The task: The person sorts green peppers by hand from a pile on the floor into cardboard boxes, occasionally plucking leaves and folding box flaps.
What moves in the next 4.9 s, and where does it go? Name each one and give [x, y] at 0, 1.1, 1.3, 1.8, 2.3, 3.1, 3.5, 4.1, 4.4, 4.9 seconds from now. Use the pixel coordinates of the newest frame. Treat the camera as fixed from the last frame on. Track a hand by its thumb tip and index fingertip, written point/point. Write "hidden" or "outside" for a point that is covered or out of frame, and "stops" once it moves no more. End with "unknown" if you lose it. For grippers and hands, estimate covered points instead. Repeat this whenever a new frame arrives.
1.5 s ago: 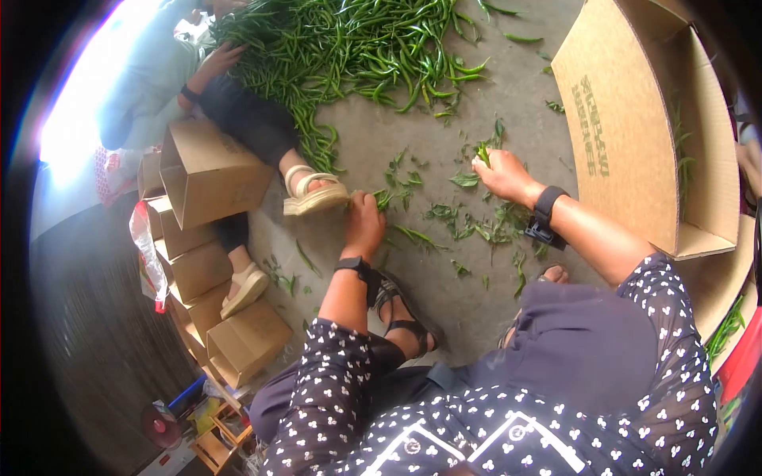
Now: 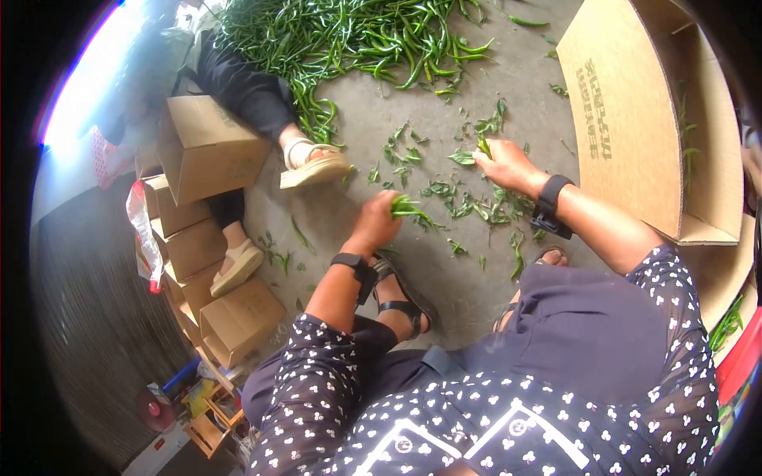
small bunch of green peppers: [485, 148] [479, 163] [462, 145] [562, 42] hidden hidden hidden hidden hidden hidden
small bunch of green peppers: [406, 208] [421, 172] [446, 126] [564, 22] hidden hidden hidden hidden hidden hidden
green pepper: [299, 231] [299, 231] [299, 231] [299, 231] [299, 231] [294, 255] [322, 273] [279, 222] hidden hidden
left hand: [397, 216]/[398, 201] [439, 188]/[436, 183] [468, 134]/[464, 125] [479, 66]/[473, 2] [276, 211]/[274, 212] [301, 261]/[297, 258] [326, 276]/[322, 276] [284, 223]/[289, 222] [281, 95]/[276, 90] [300, 120]/[292, 120]
right hand: [473, 154]/[482, 156] [457, 164]/[450, 170] [459, 121]/[439, 120] [573, 5]/outside [698, 104]/[697, 76] [284, 152]/[265, 144] [292, 135]/[277, 130] [321, 108]/[337, 99] [244, 109]/[257, 114] [485, 33]/[491, 37]

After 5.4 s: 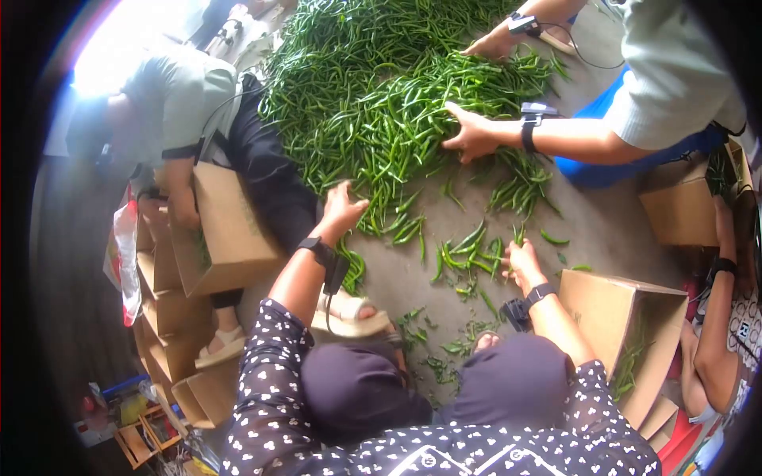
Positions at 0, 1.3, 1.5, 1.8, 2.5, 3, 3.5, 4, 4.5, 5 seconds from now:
large bunch of green peppers: hidden [461, 192] [460, 191] [469, 178] [504, 165] [583, 189] [498, 175] [469, 182] hidden hidden
left hand: [366, 203]/[345, 182] [400, 201]/[377, 156] [436, 228]/[421, 172] [462, 224]/[442, 172] [489, 238]/[489, 165] [553, 246]/[578, 179] [491, 216]/[497, 156] [449, 181]/[459, 143] [453, 303]/[486, 309] [455, 177]/[471, 167]
right hand: [509, 242]/[513, 240] [552, 209]/[562, 206] [491, 185]/[516, 185] [476, 188]/[487, 181] [506, 206]/[517, 180] [583, 226]/[598, 199] [507, 188]/[517, 169] [507, 204]/[514, 187] [527, 335]/[541, 305] [532, 294]/[543, 288]

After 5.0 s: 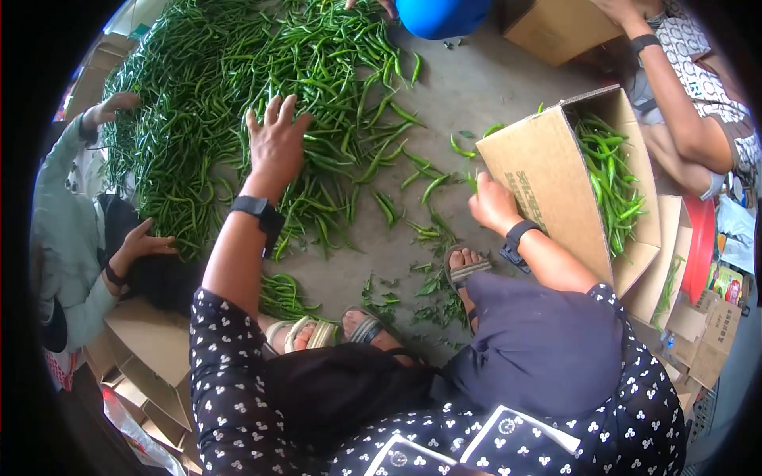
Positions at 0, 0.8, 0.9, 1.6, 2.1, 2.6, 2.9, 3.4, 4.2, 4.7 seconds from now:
small bunch of green peppers: [473, 182] [443, 173] [443, 191] [434, 190] hidden hidden hidden hidden hidden hidden
left hand: [301, 140]/[310, 118] [410, 187]/[408, 172] [424, 187]/[426, 170] [366, 172]/[361, 156] [221, 202]/[210, 198] [245, 204]/[234, 195] [227, 277]/[229, 266] [244, 288]/[245, 283] [296, 290]/[281, 268] [242, 328]/[242, 335]
right hand: [474, 196]/[483, 184] [448, 184]/[456, 175] [447, 205]/[454, 194] [436, 207]/[440, 198] [354, 134]/[364, 116] [405, 190]/[407, 171] stops

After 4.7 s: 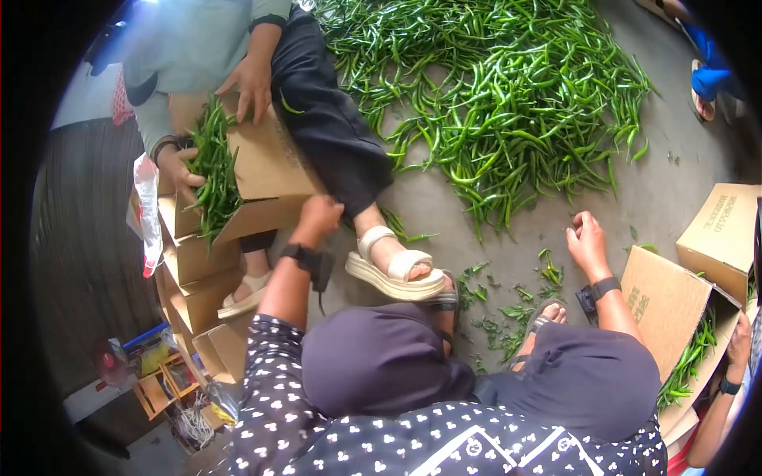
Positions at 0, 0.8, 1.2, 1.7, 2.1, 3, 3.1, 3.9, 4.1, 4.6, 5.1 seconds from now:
left hand: [342, 205]/[334, 209] [320, 225]/[319, 230] [434, 192]/[433, 188] [393, 293]/[397, 288] [376, 300]/[378, 292] [419, 268]/[416, 267] [414, 268]/[410, 268] [428, 231]/[418, 227] [428, 237]/[421, 231] [514, 140]/[523, 108] [504, 204]/[530, 203]
right hand: [571, 231]/[578, 223] [572, 246]/[578, 240] [573, 243]/[578, 240] [457, 235]/[445, 219] [396, 239]/[378, 211] [557, 188]/[562, 141] [561, 199]/[569, 155] [565, 205]/[568, 165] [565, 205]/[568, 167] [569, 210]/[569, 176] [591, 187]/[610, 171]

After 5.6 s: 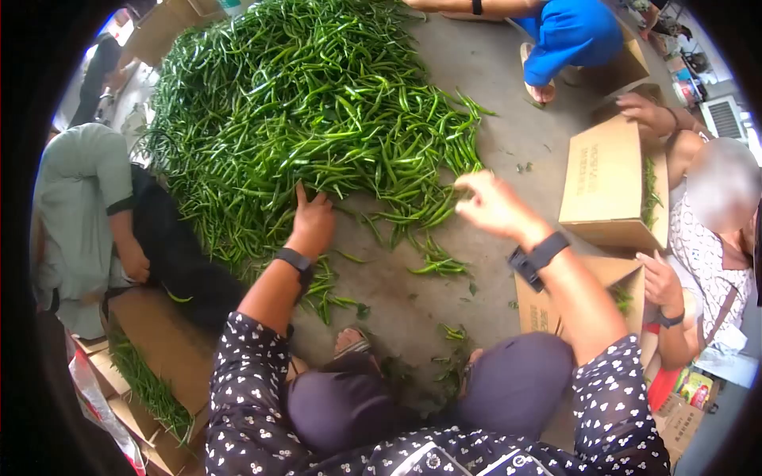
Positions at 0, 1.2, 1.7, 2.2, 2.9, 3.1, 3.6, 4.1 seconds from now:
green pepper: hidden hidden hidden hidden hidden hidden [429, 176] [455, 208]
left hand: [328, 228]/[331, 218] [530, 257]/[539, 259] [457, 216]/[456, 213] [344, 122]/[331, 103] [321, 113]/[326, 102] [318, 108]/[320, 103] [417, 160]/[419, 160] [399, 255]/[409, 241]
right hand: [461, 206]/[460, 183] [528, 195]/[532, 183] [486, 209]/[495, 193] [453, 223]/[461, 204] [434, 231]/[436, 208] [437, 226]/[442, 207] [424, 200]/[421, 179] [445, 185]/[439, 196]

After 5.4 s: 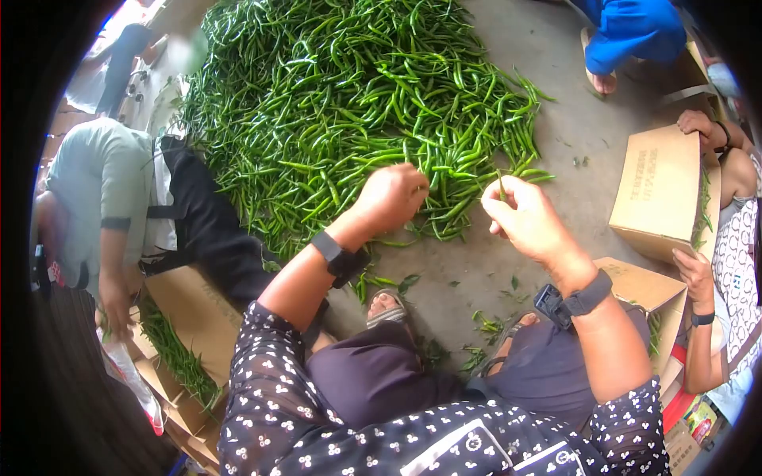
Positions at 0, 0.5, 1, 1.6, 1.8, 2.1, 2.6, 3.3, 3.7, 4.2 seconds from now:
green pepper: [502, 194] [473, 186] [499, 213] [518, 212] [512, 216] [517, 212] [509, 224] [499, 221] [478, 195] [487, 206]
green pepper: hidden hidden hidden hidden hidden hidden hidden [386, 174] [426, 165] [461, 195]
left hand: [423, 193]/[420, 190] [450, 161]/[451, 167] [452, 161]/[438, 163] [460, 176]/[466, 168] [459, 169]/[462, 163] [474, 161]/[474, 169] [467, 167]/[465, 165] [380, 200]/[374, 189] [391, 164]/[388, 170] [450, 184]/[447, 188]
right hand: [482, 202]/[486, 204] [463, 198]/[461, 190] [467, 188]/[461, 209] [484, 180]/[481, 203] [478, 181]/[477, 203] [486, 173]/[484, 193] [483, 183]/[480, 210] [472, 184]/[467, 200] [452, 197]/[450, 186] [462, 211]/[478, 205]

